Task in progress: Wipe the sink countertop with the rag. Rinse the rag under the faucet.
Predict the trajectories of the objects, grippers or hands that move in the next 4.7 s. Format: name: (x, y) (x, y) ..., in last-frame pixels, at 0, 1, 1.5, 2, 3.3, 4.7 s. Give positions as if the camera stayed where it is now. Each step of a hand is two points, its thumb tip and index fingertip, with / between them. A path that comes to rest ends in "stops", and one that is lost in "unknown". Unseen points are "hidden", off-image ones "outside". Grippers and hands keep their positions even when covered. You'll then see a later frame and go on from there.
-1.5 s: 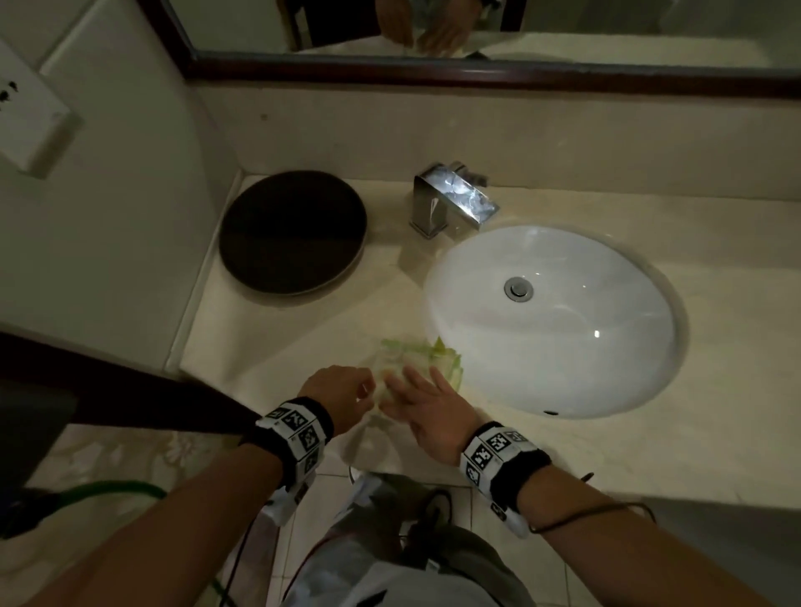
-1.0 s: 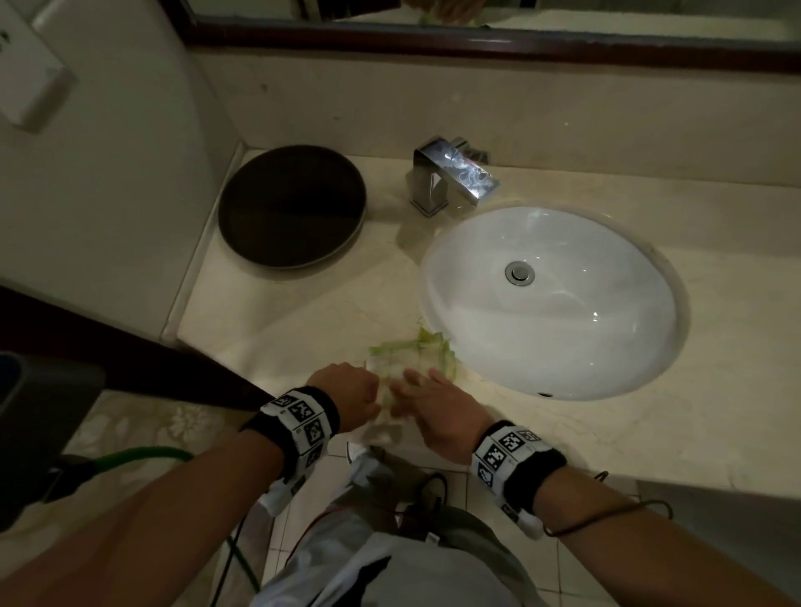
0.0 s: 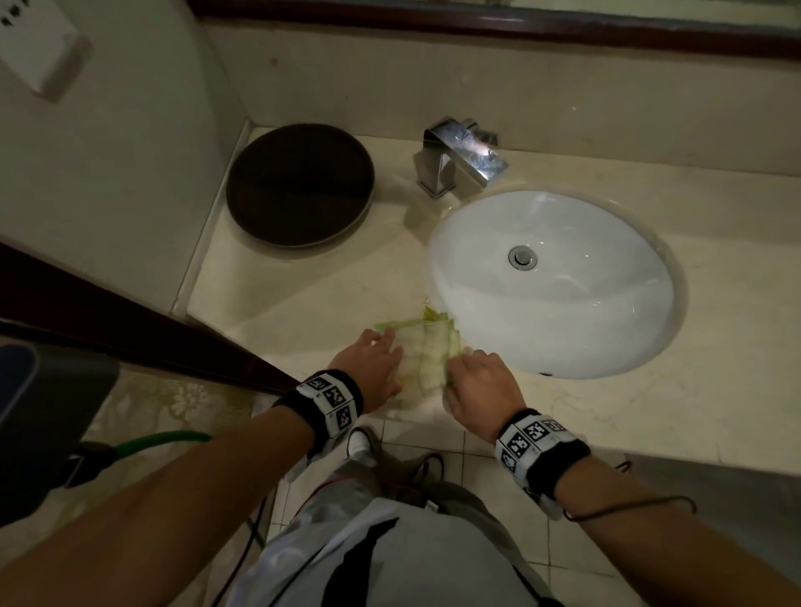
pale rag with green trim: (419, 354) (411, 343) (399, 338) (296, 305) (277, 292) (290, 173)
left hand: (403, 382)/(401, 341) (400, 382)/(402, 341) (390, 379)/(392, 338) (293, 344)/(294, 307) (260, 287)/(254, 284) (279, 197)/(277, 179)
right hand: (456, 400)/(459, 389) (417, 385)/(421, 353) (405, 383)/(411, 355) (299, 336)/(307, 305) (303, 280)/(305, 266) (313, 192)/(305, 175)

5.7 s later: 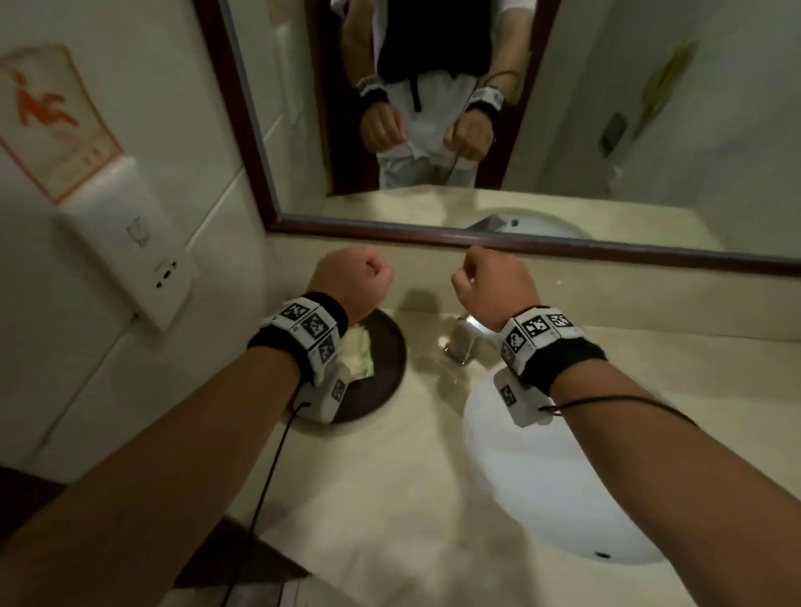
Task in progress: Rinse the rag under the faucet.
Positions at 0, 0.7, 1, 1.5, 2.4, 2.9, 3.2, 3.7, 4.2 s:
pale rag with green trim: (357, 353) (357, 353) (357, 353) (357, 353) (379, 331) (514, 369) (539, 374) (562, 406) (526, 415)
left hand: (384, 270)/(371, 285) (555, 155)/(537, 181) (508, 216)/(496, 233) (383, 325)/(371, 325) (382, 294)/(374, 307) (482, 340)/(474, 336) (523, 355)/(518, 364) (534, 383)/(543, 382) (505, 386)/(483, 371)
right hand: (458, 272)/(466, 277) (650, 178)/(648, 195) (596, 235)/(590, 241) (430, 323)/(426, 320) (449, 299)/(443, 297) (512, 320)/(521, 330) (521, 323)/(518, 328) (518, 358)/(515, 373) (529, 376)/(522, 380)

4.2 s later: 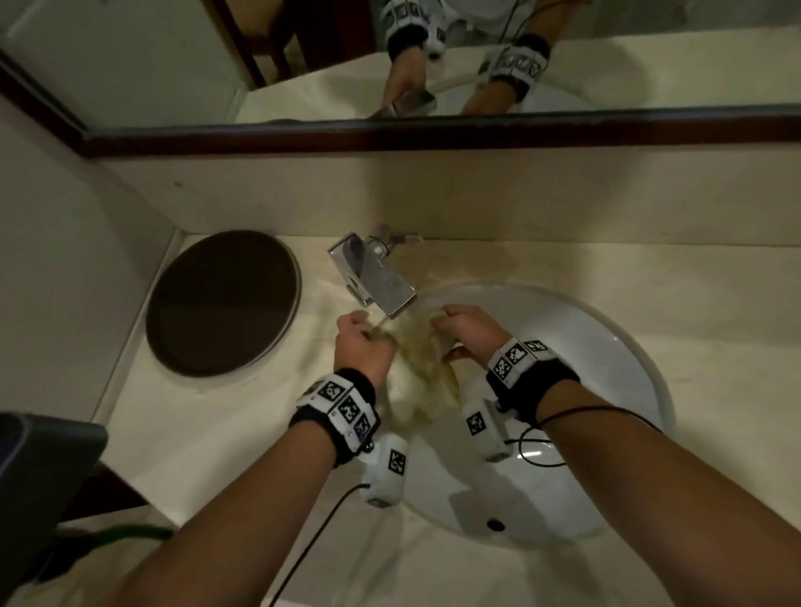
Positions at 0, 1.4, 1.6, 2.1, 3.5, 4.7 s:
pale rag with green trim: (419, 369) (426, 333) (435, 335) (429, 343) hidden (428, 337)
left hand: (391, 335)/(369, 316) (432, 352)/(406, 316) (448, 365)/(423, 327) (418, 342)/(414, 323) (425, 337)/(426, 336) (426, 350)/(424, 329)
right hand: (430, 321)/(426, 324) (436, 311)/(426, 311) (440, 309)/(430, 311) (424, 300)/(425, 325) (415, 301)/(424, 313) (420, 311)/(421, 330)

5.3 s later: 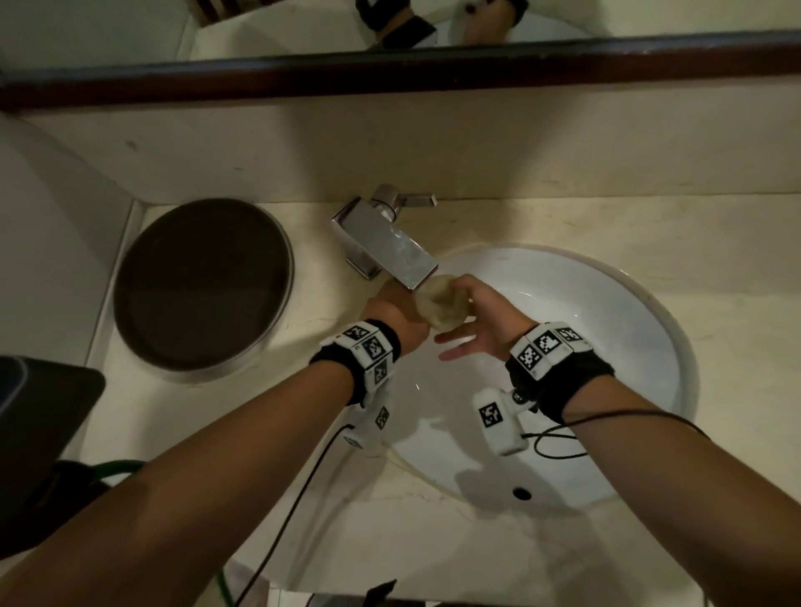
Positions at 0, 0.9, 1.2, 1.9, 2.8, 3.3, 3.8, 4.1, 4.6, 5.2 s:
pale rag with green trim: (442, 303) (427, 335) (422, 346) (454, 335) (437, 321) (440, 302) (449, 327) (484, 340) (501, 380) (518, 371)
right hand: (447, 287)/(437, 299) (441, 276)/(437, 286) (428, 286)/(437, 298) (463, 264)/(443, 300) (451, 309)/(443, 276) (451, 247)/(436, 195) (448, 260)/(442, 238) (505, 302)/(464, 344) (493, 328)/(481, 351) (498, 324)/(522, 369)

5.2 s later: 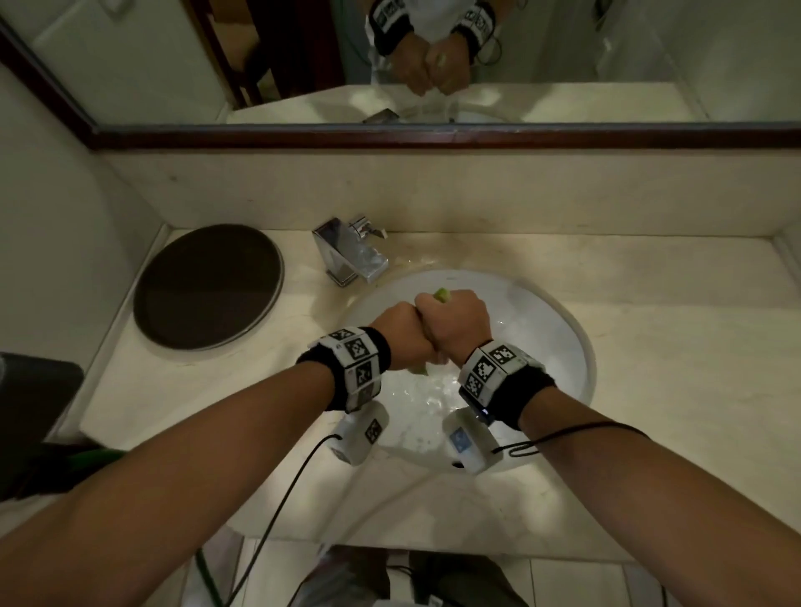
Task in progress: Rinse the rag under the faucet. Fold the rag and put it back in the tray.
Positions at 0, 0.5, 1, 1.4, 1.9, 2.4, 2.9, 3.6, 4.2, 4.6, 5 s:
pale rag with green trim: (437, 328) (436, 322) (469, 341) (466, 318) (461, 308) (457, 298) (452, 287) (403, 282) (282, 265) (193, 257) (158, 254)
left hand: (440, 353)/(438, 351) (445, 355)/(447, 339) (443, 328)/(462, 304) (456, 286)/(454, 270) (468, 266)/(465, 275) (482, 303)/(482, 290) (473, 322)/(459, 319) (413, 288)/(413, 276) (254, 263)/(265, 266) (165, 242)/(174, 210) (132, 238)/(132, 225)
right hand: (424, 296)/(437, 324) (437, 285)/(431, 301) (466, 285)/(433, 324) (461, 273)/(451, 287) (473, 235)/(481, 256) (456, 250)/(470, 264) (445, 261)/(450, 280) (417, 273)/(413, 270) (296, 241)/(289, 245) (205, 209)/(200, 217) (170, 201)/(137, 188)

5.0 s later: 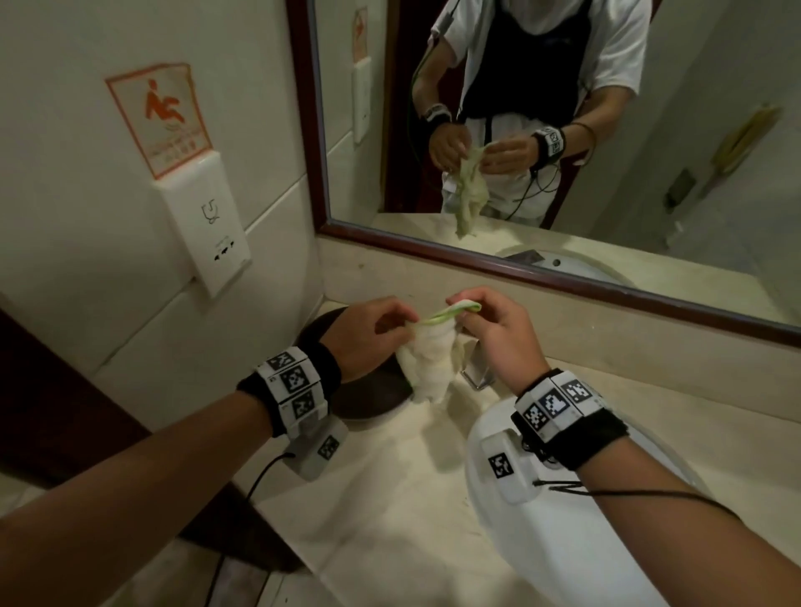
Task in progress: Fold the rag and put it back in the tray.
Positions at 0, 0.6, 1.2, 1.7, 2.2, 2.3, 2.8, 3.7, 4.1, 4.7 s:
pale rag with green trim: (434, 352) (430, 369) (419, 364) (393, 379) (384, 473) (373, 477) (370, 485) (398, 481) (413, 488) (440, 498)
left hand: (413, 333)/(415, 323) (394, 334)/(403, 332) (408, 330)/(399, 325) (392, 302)/(382, 305) (343, 441)/(334, 440) (333, 465)/(315, 452) (342, 455)/(324, 447) (350, 482)/(344, 451) (407, 462)/(417, 439) (426, 477)/(441, 464)
right hand: (456, 313)/(451, 303) (459, 308)/(446, 295) (470, 316)/(461, 295) (419, 341)/(411, 329) (407, 438)/(415, 411) (413, 451)/(419, 428) (412, 487)/(411, 473) (471, 452)/(464, 442) (456, 459)/(454, 455) (473, 470)/(479, 461)

